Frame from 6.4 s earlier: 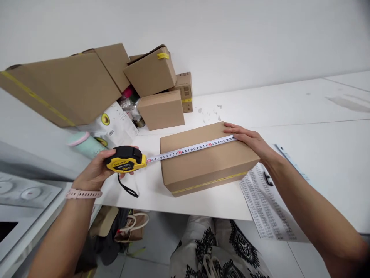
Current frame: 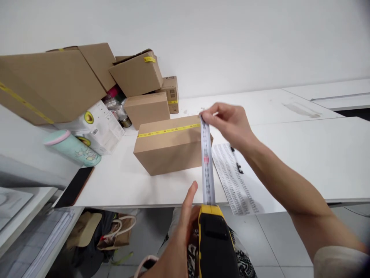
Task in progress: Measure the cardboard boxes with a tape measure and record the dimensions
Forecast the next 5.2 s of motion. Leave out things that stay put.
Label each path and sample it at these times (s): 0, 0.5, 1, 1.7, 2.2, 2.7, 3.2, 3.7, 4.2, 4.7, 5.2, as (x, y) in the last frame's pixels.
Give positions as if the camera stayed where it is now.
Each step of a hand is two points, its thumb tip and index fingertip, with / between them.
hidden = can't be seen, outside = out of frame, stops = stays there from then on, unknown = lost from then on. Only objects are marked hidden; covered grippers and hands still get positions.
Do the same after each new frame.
yellow and black tape measure: (216, 243) (198, 192) (195, 180) (190, 177) stops
black and clear pen: (237, 161) (237, 161) (254, 142) (262, 142) (261, 140) (261, 145) stops
left hand: (207, 224)/(195, 184) (196, 200)/(201, 170) (188, 186)/(198, 171) (256, 184)/(244, 164) stops
right hand: (202, 115)/(201, 120) (242, 152)/(245, 155) (249, 142)/(243, 139) (241, 145)/(242, 151) (239, 150)/(244, 152) stops

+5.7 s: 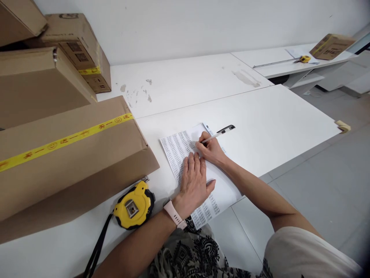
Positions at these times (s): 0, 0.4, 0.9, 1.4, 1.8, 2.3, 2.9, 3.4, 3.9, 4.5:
yellow and black tape measure: (133, 207) (133, 207) (133, 207) (133, 207) (133, 207) (133, 207) (133, 207) (133, 207) (133, 211) outside
black and clear pen: (216, 134) (217, 134) (218, 134) (217, 134) (217, 134) (213, 146) (178, 160) stops
left hand: (214, 179)/(202, 156) (214, 178)/(202, 157) (214, 179)/(202, 157) (214, 179)/(202, 157) (214, 179)/(201, 157) (215, 182)/(208, 163) (134, 251)/(130, 270) unknown
right hand: (196, 143)/(201, 145) (196, 143)/(201, 145) (197, 143)/(202, 144) (198, 144)/(202, 144) (197, 143)/(202, 144) (200, 136)/(197, 135) (206, 137)/(201, 127) (153, 195)/(136, 190) (140, 227)/(124, 200) outside

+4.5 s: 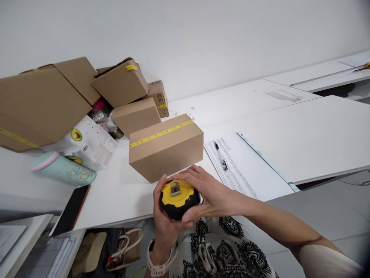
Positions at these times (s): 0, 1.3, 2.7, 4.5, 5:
yellow and black tape measure: (179, 198) (159, 142) (108, 163) hidden hidden
left hand: (187, 222)/(165, 177) (145, 131)/(151, 132) (101, 152)/(107, 155) unknown
right hand: (180, 225)/(166, 180) (178, 133)/(184, 147) (197, 137)/(194, 138) (168, 135)/(171, 135) (167, 135)/(170, 135)

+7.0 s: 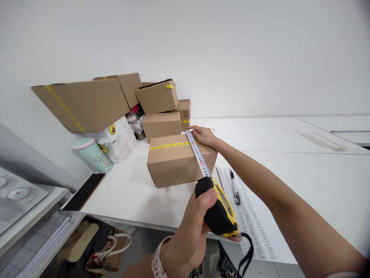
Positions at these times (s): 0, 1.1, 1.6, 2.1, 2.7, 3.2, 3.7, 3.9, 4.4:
yellow and black tape measure: (217, 207) (228, 224) (195, 178) (171, 144) (164, 148) stops
black and clear pen: (235, 187) (235, 187) (235, 187) (235, 187) (291, 151) (288, 156) (277, 157) stops
left hand: (214, 188)/(223, 187) (232, 209)/(238, 200) (213, 191)/(192, 152) (181, 148)/(176, 133) (261, 225)/(260, 205) (270, 226)/(258, 194) stops
right hand: (193, 130)/(188, 129) (192, 130)/(189, 137) (216, 145)/(201, 139) (247, 178)/(238, 178) (257, 166)/(255, 169) (252, 176)/(255, 179) (252, 179)/(258, 182) stops

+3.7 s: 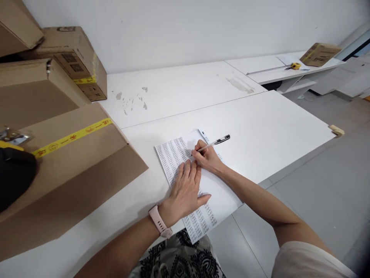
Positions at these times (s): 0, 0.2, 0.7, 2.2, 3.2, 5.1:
black and clear pen: (211, 144) (210, 146) (210, 146) (211, 144) (211, 143) (187, 160)
right hand: (192, 152)/(197, 153) (191, 152)/(197, 154) (191, 153)/(197, 155) (193, 152)/(197, 153) (193, 152)/(198, 152) (200, 147)/(190, 140)

